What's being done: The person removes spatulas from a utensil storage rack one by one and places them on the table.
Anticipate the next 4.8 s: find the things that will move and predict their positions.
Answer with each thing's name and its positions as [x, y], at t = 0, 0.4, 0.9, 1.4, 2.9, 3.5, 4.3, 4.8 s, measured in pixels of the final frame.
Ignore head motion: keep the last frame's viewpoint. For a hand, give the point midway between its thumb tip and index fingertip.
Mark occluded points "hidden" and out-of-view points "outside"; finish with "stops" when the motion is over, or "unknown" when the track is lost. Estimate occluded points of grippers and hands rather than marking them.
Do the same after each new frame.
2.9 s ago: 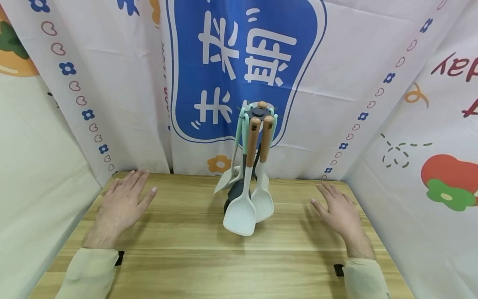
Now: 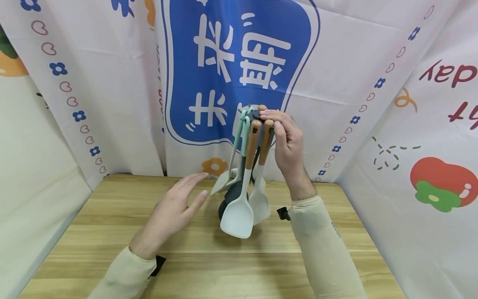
white spatula with wooden handle: [246, 188] [246, 188] [246, 188] [246, 187] [212, 197] [205, 205] [203, 213] [203, 217]
left hand: [202, 183] [225, 182] [238, 182] [242, 183] [209, 187] [201, 191] [198, 198] [199, 203]

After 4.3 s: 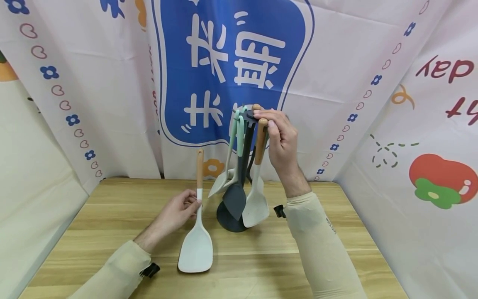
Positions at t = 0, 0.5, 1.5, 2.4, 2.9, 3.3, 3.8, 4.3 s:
white spatula with wooden handle: [199, 216] [200, 219] [201, 226] [205, 227] [205, 226] [201, 228] stops
left hand: [195, 200] [197, 206] [197, 215] [200, 217] [199, 217] [200, 203] [201, 179] [209, 170]

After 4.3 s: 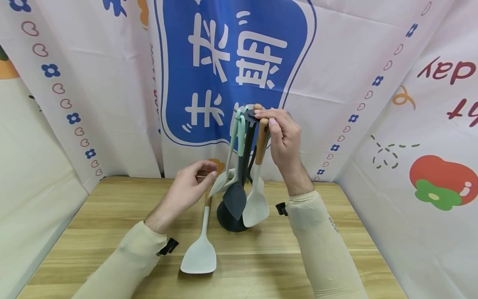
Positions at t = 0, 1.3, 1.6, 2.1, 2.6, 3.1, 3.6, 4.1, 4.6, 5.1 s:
dark gray spatula with mint handle: [240, 170] [238, 172] [236, 175] [231, 178] [225, 176] [210, 181] [194, 190] [185, 198] [179, 210] [177, 220]
left hand: [210, 170] [232, 165] [231, 168] [229, 168] [220, 166] [206, 169] [191, 176] [184, 182] [179, 194] [179, 203]

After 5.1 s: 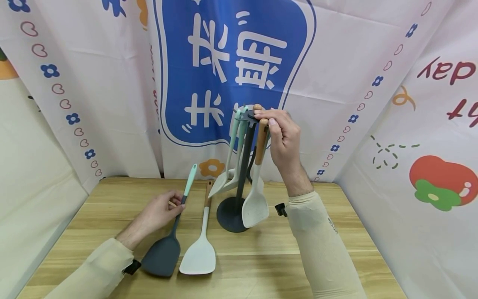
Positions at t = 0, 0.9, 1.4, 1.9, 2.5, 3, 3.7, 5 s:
left hand: [179, 204] [178, 208] [178, 210] [176, 212] [185, 193] [200, 177] [212, 160] [222, 157]

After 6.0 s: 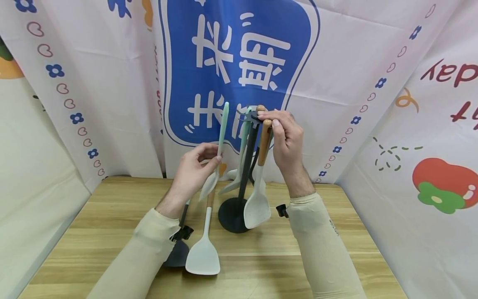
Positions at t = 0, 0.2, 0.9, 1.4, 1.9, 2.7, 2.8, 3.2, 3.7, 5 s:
cream spatula with mint handle: [219, 155] [216, 158] [198, 165] [179, 174] [165, 182] [152, 194] [151, 196] [150, 204] [153, 212] [154, 219]
left hand: [214, 153] [211, 154] [193, 161] [172, 165] [157, 172] [146, 183] [145, 185] [146, 190] [150, 198] [152, 205]

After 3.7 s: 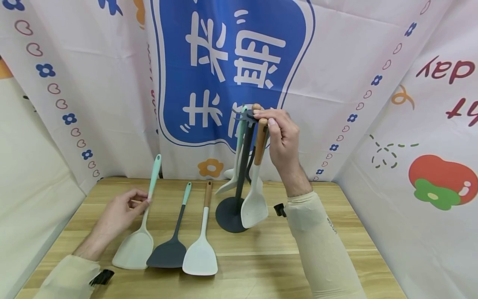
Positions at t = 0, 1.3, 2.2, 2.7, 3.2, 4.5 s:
left hand: [145, 199] [148, 206] [149, 209] [165, 196] [181, 186] [218, 167]

